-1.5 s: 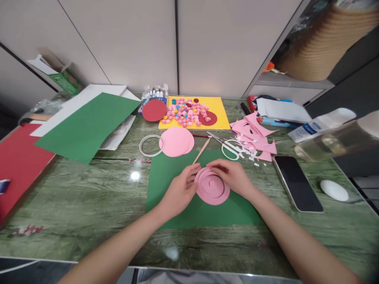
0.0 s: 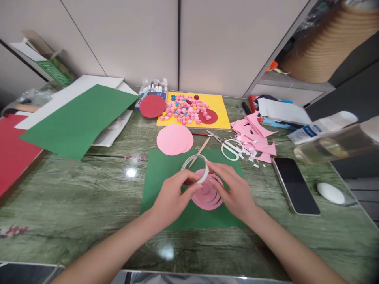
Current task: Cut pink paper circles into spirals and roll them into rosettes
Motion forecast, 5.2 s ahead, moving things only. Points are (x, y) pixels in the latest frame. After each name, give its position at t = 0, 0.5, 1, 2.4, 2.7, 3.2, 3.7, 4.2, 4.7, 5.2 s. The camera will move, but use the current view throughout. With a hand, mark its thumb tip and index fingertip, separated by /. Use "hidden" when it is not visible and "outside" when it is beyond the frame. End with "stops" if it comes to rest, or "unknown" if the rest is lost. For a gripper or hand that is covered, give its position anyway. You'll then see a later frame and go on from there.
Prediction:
white tape roll: (195, 170) (191, 170) (192, 172) (139, 149) stops
small piece of white tape: hidden hidden hidden (213, 169) (203, 178) (203, 179) (209, 174) (218, 171) (205, 186) (204, 186)
left hand: (200, 185)/(199, 184) (201, 186)/(199, 184) (201, 188)/(201, 185) (179, 162)/(180, 158) (201, 179)/(200, 181) (201, 181)/(199, 184) (201, 184)/(207, 181) (192, 193)/(202, 190) (193, 200)/(199, 196) (193, 200)/(197, 196)
right hand: (213, 181)/(207, 163) (212, 178)/(212, 177) (214, 181)/(209, 180) (223, 173)/(216, 169) (211, 182)/(203, 178) (214, 174)/(212, 169) (214, 173)/(213, 176) (224, 171)/(223, 177) (209, 183)/(210, 189) (210, 184)/(209, 190)

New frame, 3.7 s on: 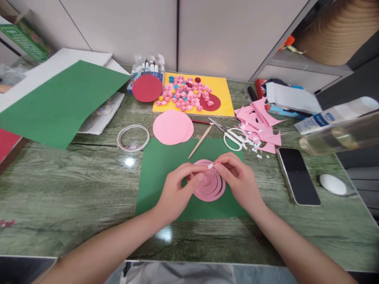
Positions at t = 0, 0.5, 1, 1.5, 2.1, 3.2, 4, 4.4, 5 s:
small piece of white tape: (211, 166) (221, 163) (205, 178) (205, 178) (205, 178) (206, 177) hidden hidden hidden
left hand: (203, 176)/(209, 173) (192, 186)/(203, 182) (192, 191)/(199, 188) (193, 192)/(197, 188) (193, 192)/(197, 189) (194, 191)/(202, 182) (194, 192)/(201, 185) stops
right hand: (216, 164)/(215, 168) (227, 162)/(226, 168) (210, 174)/(211, 181) (211, 175)/(210, 181) (211, 174)/(210, 180) (212, 172)/(220, 186) (220, 192)/(208, 180) (218, 191)/(208, 180) (216, 191)/(208, 186)

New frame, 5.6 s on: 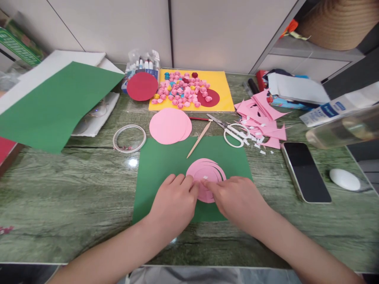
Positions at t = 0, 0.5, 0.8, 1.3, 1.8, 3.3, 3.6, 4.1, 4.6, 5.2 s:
left hand: (190, 192)/(193, 192) (191, 183)/(193, 182) (191, 172)/(197, 157) (191, 169)/(196, 158) (189, 176)/(195, 173) (191, 171)/(193, 170) (198, 173)/(196, 174) (191, 164)/(187, 173) (197, 170)/(195, 177) (196, 170)/(193, 177)
right hand: (218, 191)/(206, 185) (221, 192)/(207, 180) (220, 189)/(208, 182) (218, 177)/(210, 178) (209, 162)/(208, 161) (205, 168)/(209, 175) (203, 170)/(206, 175) (210, 165)/(208, 173) (208, 168)/(204, 177) (205, 174)/(203, 176)

